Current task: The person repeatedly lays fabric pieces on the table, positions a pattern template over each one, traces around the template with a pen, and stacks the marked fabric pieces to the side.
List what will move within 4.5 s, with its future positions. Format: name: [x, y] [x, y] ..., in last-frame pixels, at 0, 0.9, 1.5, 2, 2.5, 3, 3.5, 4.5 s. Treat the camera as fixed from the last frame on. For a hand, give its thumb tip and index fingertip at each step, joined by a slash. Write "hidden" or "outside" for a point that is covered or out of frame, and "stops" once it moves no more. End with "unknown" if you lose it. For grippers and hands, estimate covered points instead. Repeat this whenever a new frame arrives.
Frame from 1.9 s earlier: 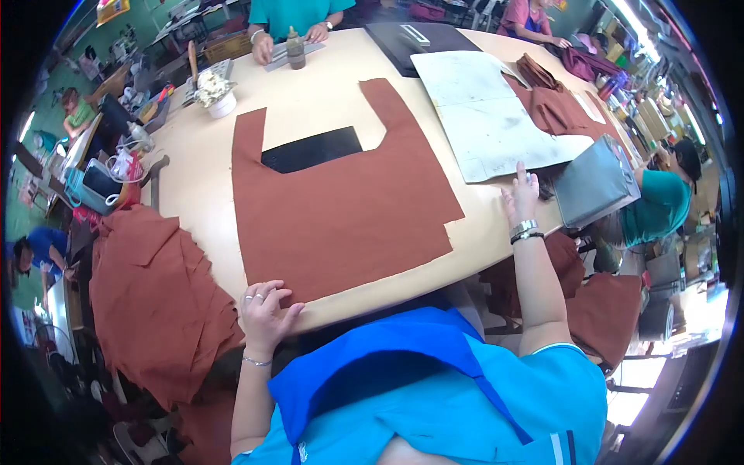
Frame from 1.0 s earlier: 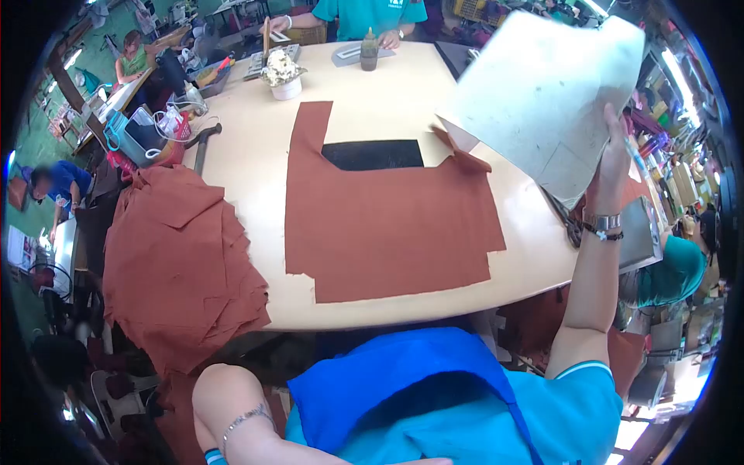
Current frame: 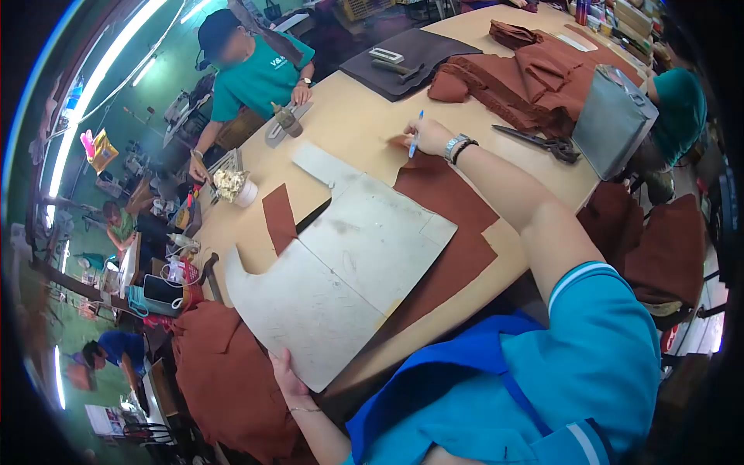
white pattern template: [343, 279] [276, 320] [236, 335] [227, 343] [221, 343] [220, 315] [375, 247] [392, 263]
rust-brown fabric piece: [448, 238] [398, 247] [389, 265] [385, 263] [285, 198] stops
blue ballpoint pen: [416, 134] [377, 127] [418, 162] [401, 161] [413, 237] [397, 226] [493, 168] [469, 186]
left hand: [286, 349]/[273, 332] [218, 395]/[209, 376] [190, 422]/[180, 398] [183, 438]/[174, 416] [182, 439]/[171, 419] [172, 420]/[158, 390] [289, 314]/[273, 298] [318, 313]/[298, 306]
right hand: [405, 144]/[407, 135] [371, 138]/[372, 132] [408, 171]/[409, 149] [388, 174]/[392, 150] [408, 262]/[393, 228] [376, 243]/[365, 205] [453, 183]/[451, 165] [450, 204]/[456, 174]

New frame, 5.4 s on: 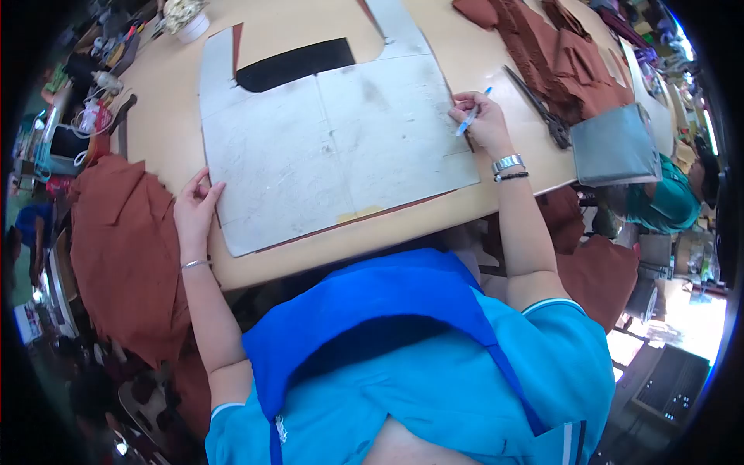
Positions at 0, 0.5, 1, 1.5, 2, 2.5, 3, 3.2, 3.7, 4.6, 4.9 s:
blue ballpoint pen: [472, 113] [475, 112] [445, 78] [362, 62] [348, 72] [304, 55] [263, 67] [264, 68] [286, 47] [424, 41] [437, 33]
left hand: [221, 185]/[207, 169] [223, 184]/[209, 171] [288, 110]/[278, 86] [304, 104]/[297, 82] [286, 120]/[272, 105] [284, 121]/[256, 98] unknown
right hand: [451, 113]/[453, 99] [451, 110]/[454, 97] [441, 56]/[414, 61] [334, 67]/[336, 66] [323, 76]/[325, 76] [279, 65]/[279, 64] [242, 83]/[245, 79] [242, 83]/[245, 80] [261, 56]/[263, 56] [396, 43]/[399, 44] [411, 31]/[411, 34]

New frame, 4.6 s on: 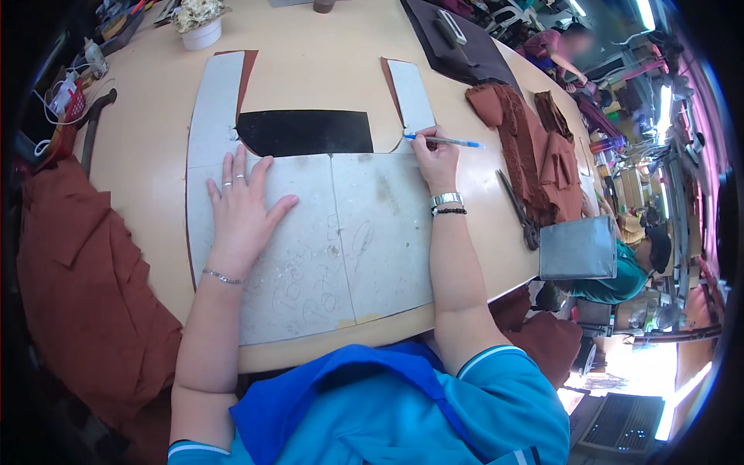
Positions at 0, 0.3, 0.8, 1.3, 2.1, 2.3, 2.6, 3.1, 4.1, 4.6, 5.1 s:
white pattern template: [337, 232] [337, 232] [345, 248] [346, 253] [346, 248] [428, 184] [528, 173] [518, 175] stops
rust-brown fabric piece: [248, 70] [248, 70] [248, 70] [248, 70] [248, 70] [248, 70] [322, 217] [137, 262] outside stops
rust-brown fabric piece: [93, 285] [93, 285] [93, 285] [93, 285] [93, 285] [93, 285] [93, 285] [93, 285] [93, 285] [87, 271] [315, 241]
blue ballpoint pen: [444, 141] [460, 137] [445, 139] [450, 139] [503, 254] [556, 272] [561, 255] [453, 233] [470, 226] [441, 256] [451, 298]
left hand: [289, 199]/[263, 159] [290, 202]/[268, 161] [300, 215]/[275, 171] [300, 216]/[276, 170] [237, 230]/[200, 194] [219, 216]/[182, 193] [221, 222]/[185, 203] unknown
right hand: [416, 136]/[418, 137] [435, 128]/[434, 130] [418, 135]/[419, 138] [425, 132]/[425, 132] [476, 237]/[472, 221] [548, 236]/[548, 222] [571, 237]/[588, 241] [429, 227]/[450, 195] [465, 216]/[470, 196] [421, 250]/[436, 224] [441, 276]/[430, 274]

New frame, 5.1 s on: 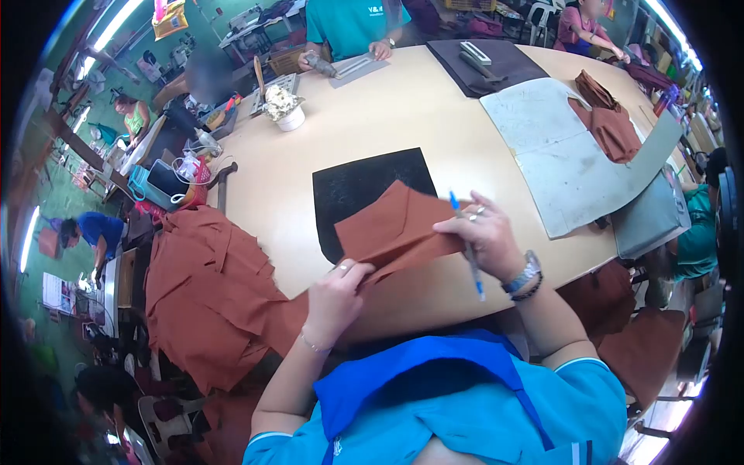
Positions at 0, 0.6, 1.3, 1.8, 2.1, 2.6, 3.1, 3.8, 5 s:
white pattern template: [564, 163] [564, 163] [564, 163] [564, 163] [564, 163] [564, 163] [564, 163] [564, 163] [553, 138]
rust-brown fabric piece: [389, 238] [415, 293] [386, 209] [379, 59] [395, 181] [405, 233] [408, 240] [412, 243] [442, 126]
blue ballpoint pen: [467, 246] [582, 254] [499, 130] [518, 92] [501, 204] [514, 264] [527, 241] [522, 238] [608, 190]
left hand: [372, 277]/[370, 271] [259, 316]/[259, 311] [282, 171]/[282, 174] [279, 115]/[280, 107] [339, 233]/[336, 228] [341, 297]/[344, 290] [332, 243]/[323, 232] [311, 156]/[310, 158] [399, 301]/[381, 259]
right hand: [456, 231]/[443, 227] [555, 260]/[538, 244] [469, 129]/[470, 121] [498, 80]/[491, 68] [496, 201]/[488, 192] [514, 263]/[504, 254] [511, 239]/[513, 222] [505, 234]/[511, 219] [590, 159]/[595, 153]

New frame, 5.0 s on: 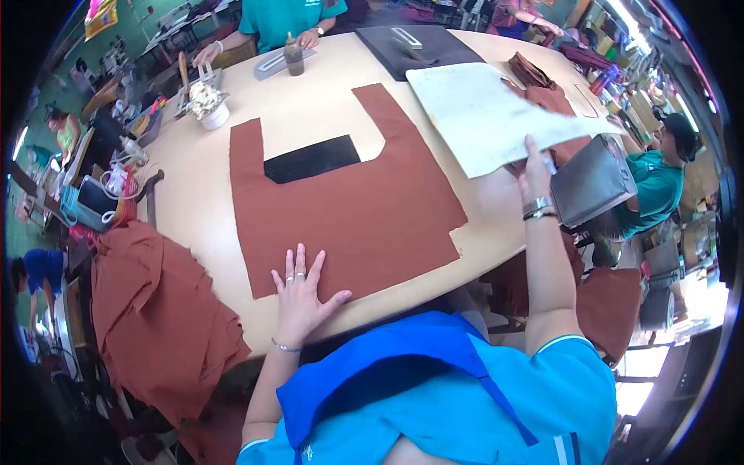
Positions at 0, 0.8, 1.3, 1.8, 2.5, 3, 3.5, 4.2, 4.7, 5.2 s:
white pattern template: [488, 116] [345, 208] [352, 228] [352, 227] [351, 223] [346, 224] [353, 224] stops
blue ballpoint pen: [549, 163] [495, 153] [459, 185] [455, 183] [461, 181] [465, 192] [465, 186] [483, 171] [376, 154] [360, 162]
left hand: [345, 295]/[320, 254] [241, 226]/[238, 215] [259, 233]/[237, 220] [259, 231]/[237, 218] [255, 231]/[235, 217] [257, 233]/[235, 220] [260, 231]/[236, 219] [329, 191]/[321, 171] [330, 194]/[322, 173] [316, 204]/[307, 190]
right hand: [528, 134]/[533, 128] [446, 148]/[439, 138] [434, 189]/[443, 170] [431, 188]/[442, 170] [441, 185]/[445, 173] [443, 185]/[446, 174] [444, 185]/[448, 172] [465, 142]/[454, 145] [356, 155]/[352, 150] [341, 168]/[344, 168]

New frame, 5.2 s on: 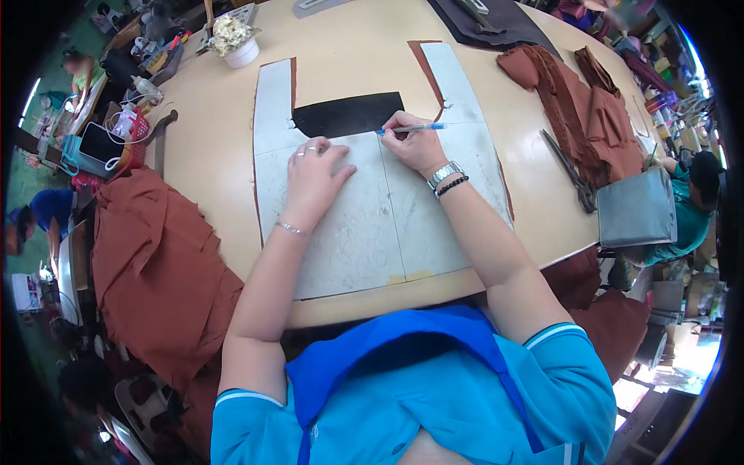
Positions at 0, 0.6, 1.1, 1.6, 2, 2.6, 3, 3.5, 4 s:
white pattern template: [389, 203] [389, 203] [389, 203] [389, 203] [389, 203] [389, 203] [389, 203] [387, 201] [466, 147]
blue ballpoint pen: [410, 129] [410, 113] [325, 110] [330, 107] [481, 103] [481, 105] [488, 104] [522, 196] [601, 221]
left hand: [351, 169]/[343, 152] [333, 177]/[309, 147] [337, 179]/[306, 145] [337, 179]/[309, 145] [338, 179]/[310, 145] [337, 179]/[310, 146] [337, 179]/[310, 145] [310, 200]/[263, 163] [281, 179]/[242, 170]
right hand: [386, 132]/[390, 132] [382, 114]/[381, 111] [301, 125]/[305, 122] [308, 118]/[310, 113] [453, 99]/[454, 100] [451, 104]/[454, 108] [463, 94]/[461, 97] [501, 178]/[505, 168] [582, 178]/[581, 163]

